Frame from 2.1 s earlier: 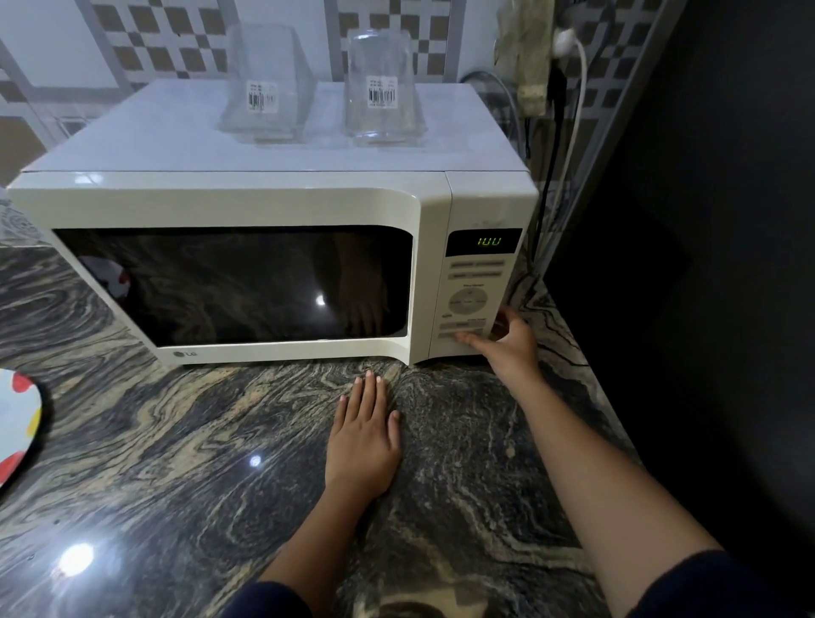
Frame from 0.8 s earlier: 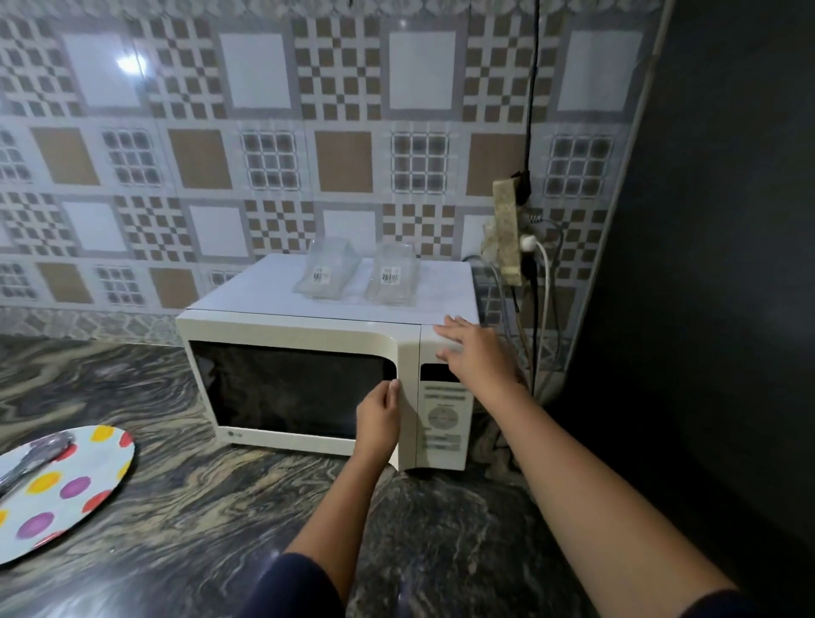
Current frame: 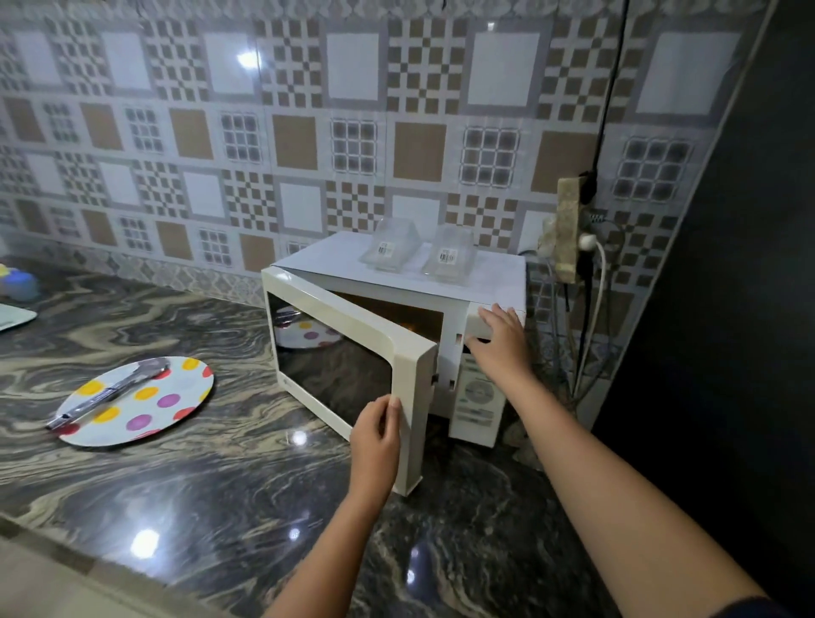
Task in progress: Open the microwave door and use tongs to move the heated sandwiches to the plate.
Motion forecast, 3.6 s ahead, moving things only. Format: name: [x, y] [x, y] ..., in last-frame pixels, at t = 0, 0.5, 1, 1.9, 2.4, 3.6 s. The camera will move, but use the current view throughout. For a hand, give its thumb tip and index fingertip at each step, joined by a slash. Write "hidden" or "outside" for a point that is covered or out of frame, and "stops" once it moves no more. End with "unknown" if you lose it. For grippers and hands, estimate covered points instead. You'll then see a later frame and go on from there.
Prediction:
microwave door: [337, 367] [230, 402] [82, 415] [35, 370] outside [251, 396]
left hand: [396, 401]/[407, 407] [282, 482]/[283, 441] [72, 473]/[97, 434] [23, 445]/[52, 412] [22, 429]/[59, 411] [93, 392]/[99, 390]
right hand: [468, 332]/[480, 305] [271, 411]/[263, 386] [73, 428]/[62, 383] outside/[10, 360] outside [172, 421]/[189, 420]

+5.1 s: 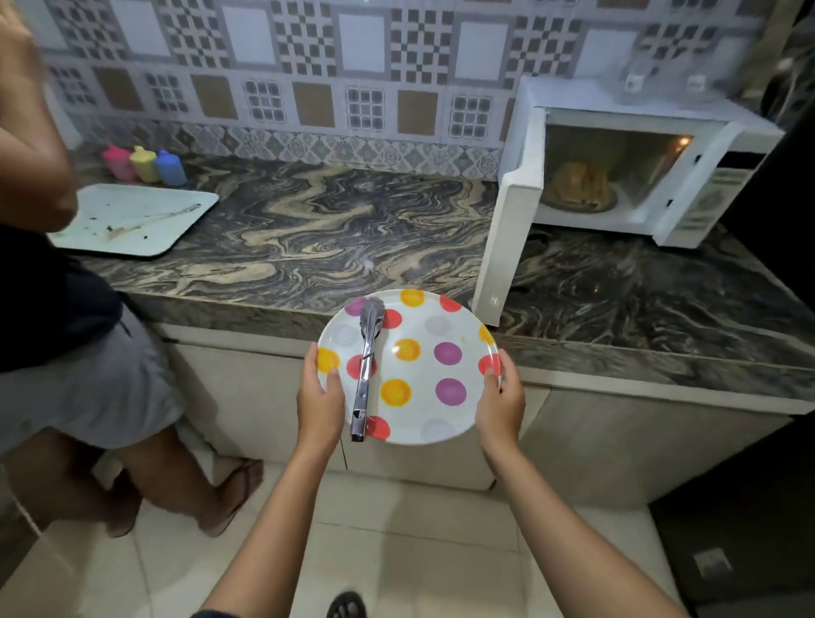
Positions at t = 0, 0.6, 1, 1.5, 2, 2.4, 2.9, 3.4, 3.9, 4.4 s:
polka-dot plate: [407, 367] [601, 432] [647, 352] [619, 293] [607, 282] [602, 284] stops
metal tongs: [365, 370] [365, 370] [365, 370] [365, 370] [365, 370] [365, 370] [365, 370] [527, 319] [551, 277] [549, 256]
left hand: [332, 369]/[322, 340] [525, 423]/[511, 387] [583, 336]/[571, 314] [572, 286]/[561, 274] [569, 278]/[550, 265] [562, 282]/[549, 269] [564, 287]/[549, 273] [568, 283]/[553, 274] [619, 215]/[626, 222] [618, 193]/[623, 194]
right hand: [494, 365]/[493, 347] [714, 453]/[705, 429] [745, 367]/[738, 355] [689, 296]/[689, 286] [666, 281]/[667, 274] [659, 277]/[662, 271] [607, 260]/[608, 264] [590, 276]/[594, 285] [629, 256]/[631, 256] [634, 252]/[632, 255]

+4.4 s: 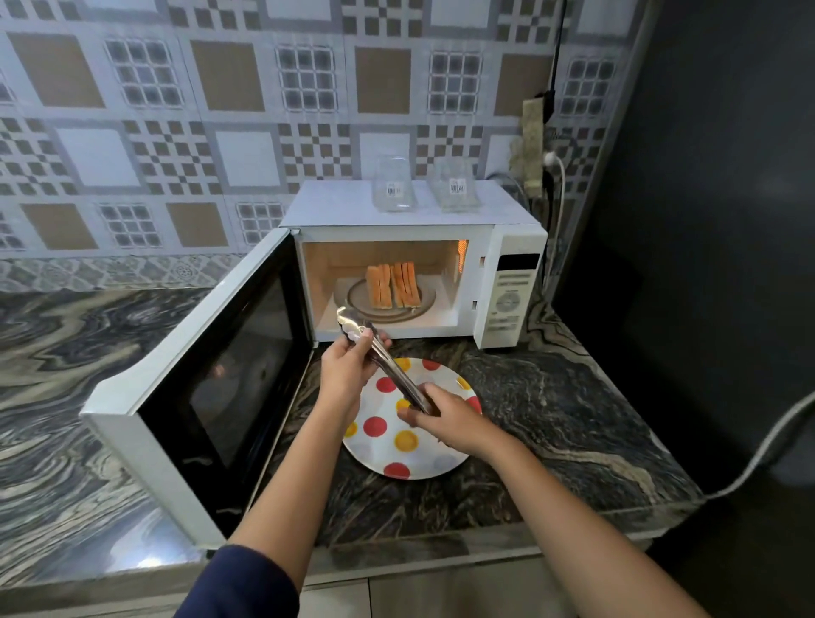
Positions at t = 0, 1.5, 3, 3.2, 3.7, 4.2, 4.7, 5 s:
metal tongs: [386, 363] [383, 318] [435, 392] [460, 418] [459, 429] [442, 350] [406, 306] [406, 305]
sandwich: [379, 287] [379, 287] [428, 357] [453, 386] [452, 403] [451, 395] stops
left hand: [368, 333]/[377, 332] [332, 434]/[325, 405] [333, 436]/[324, 408] [332, 436]/[321, 411] stops
right hand: [396, 410]/[405, 407] [376, 328]/[398, 330] [426, 413]/[445, 414] [455, 444]/[475, 453] [451, 457]/[487, 461] [432, 374]/[467, 373] [395, 320]/[420, 318] [406, 314]/[421, 311]

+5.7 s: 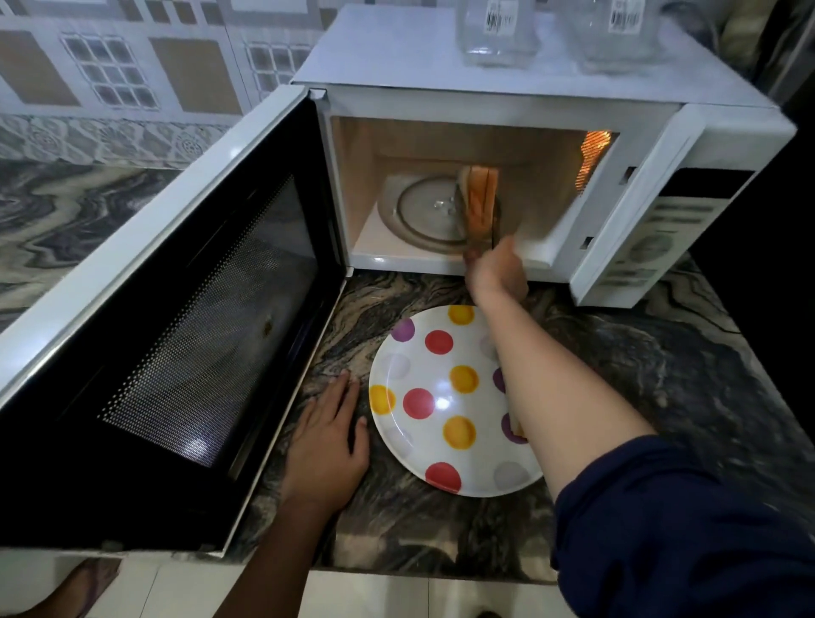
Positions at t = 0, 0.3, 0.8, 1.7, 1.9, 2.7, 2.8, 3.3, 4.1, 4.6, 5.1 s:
metal tongs: [479, 232] [475, 254] [485, 410] [486, 449] [487, 478] [421, 377] [421, 376] [405, 361] [442, 381] [432, 367] [410, 357]
sandwich: [479, 200] [475, 222] [483, 408] [470, 491] stops
left hand: [365, 420]/[357, 377] [364, 423]/[355, 377] [362, 430]/[349, 389] [359, 451]/[347, 408] [358, 449]/[348, 406] [386, 319]/[427, 360] [404, 330]/[409, 355] [375, 291]/[352, 333] [432, 353]/[421, 404] [414, 368]/[429, 369] [393, 341]/[397, 341]
right hand: [478, 249]/[496, 250] [472, 279]/[499, 276] [478, 455]/[514, 453] [467, 511]/[517, 510] [464, 551]/[518, 550] [420, 486]/[451, 443] [415, 493]/[437, 441] [486, 479]/[491, 460] [461, 451]/[445, 441] [437, 435]/[447, 437] [439, 423]/[431, 376]

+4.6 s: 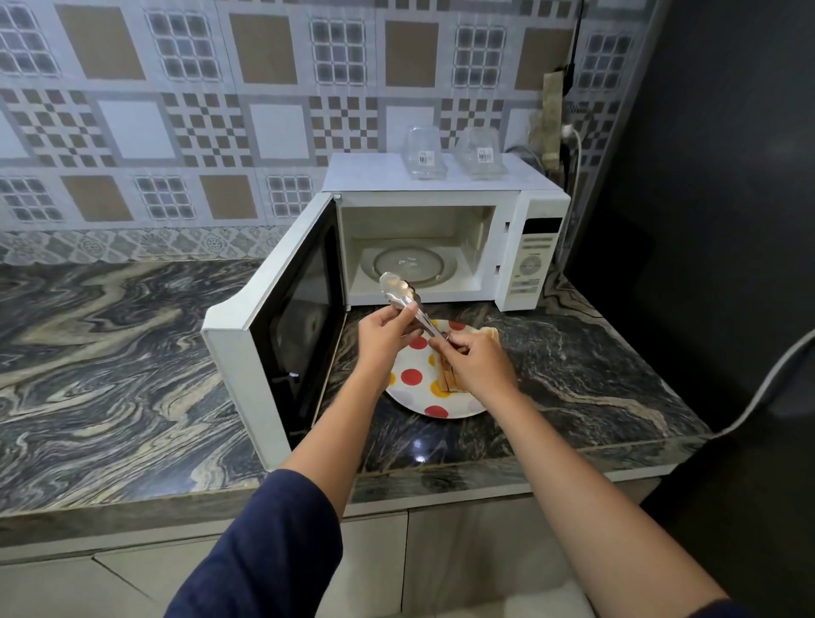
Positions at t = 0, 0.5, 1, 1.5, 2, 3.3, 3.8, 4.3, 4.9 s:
polka-dot plate: [438, 371] [438, 371] [438, 371] [438, 371] [438, 371] [446, 370] [456, 391] [470, 500] outside
metal tongs: [422, 319] [404, 335] [407, 365] [408, 366] [136, 353] stops
left hand: [415, 305]/[421, 311] [397, 314]/[398, 318] [371, 379]/[361, 367] [382, 393]/[369, 374] [379, 376]/[370, 367] [383, 367]/[382, 353] [386, 380]/[379, 355] [377, 484]/[367, 449] outside
right hand: [431, 339]/[435, 352] [429, 354]/[421, 331] [413, 363]/[418, 363] [413, 364]/[412, 352] [444, 332]/[445, 332] [503, 348]/[501, 341] [526, 371]/[527, 363] [566, 471]/[561, 452] outside

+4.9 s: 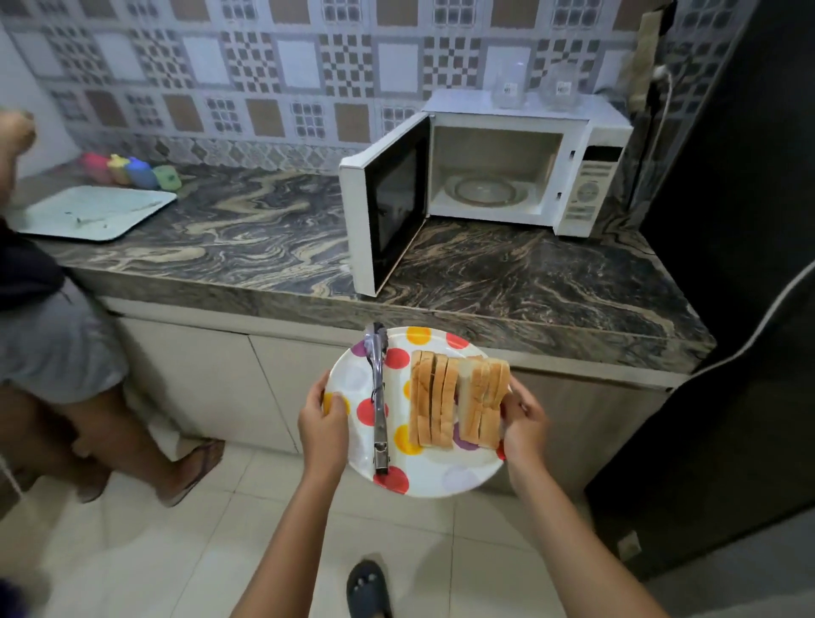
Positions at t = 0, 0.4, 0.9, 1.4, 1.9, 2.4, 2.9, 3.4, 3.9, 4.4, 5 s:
polka-dot plate: [420, 412] [304, 409] [183, 340] [229, 268] [286, 220] [306, 215] [311, 218] [309, 218] [299, 216] stops
left hand: [335, 398]/[338, 371] [211, 417]/[215, 384] [105, 347]/[110, 321] [182, 271]/[189, 257] [249, 224]/[255, 213] [278, 221]/[285, 210] [287, 227]/[293, 216] [284, 234]/[293, 225] [278, 235]/[281, 222] [297, 171]/[303, 156] [393, 144]/[408, 147]
right hand: [508, 390]/[503, 374] [395, 370]/[396, 356] [281, 317]/[285, 307] [307, 265]/[311, 257] [350, 226]/[352, 218] [366, 230]/[368, 223] [370, 232]/[376, 236] [365, 241]/[370, 234] [353, 243]/[365, 233] [293, 157]/[297, 135] [367, 172]/[379, 161]

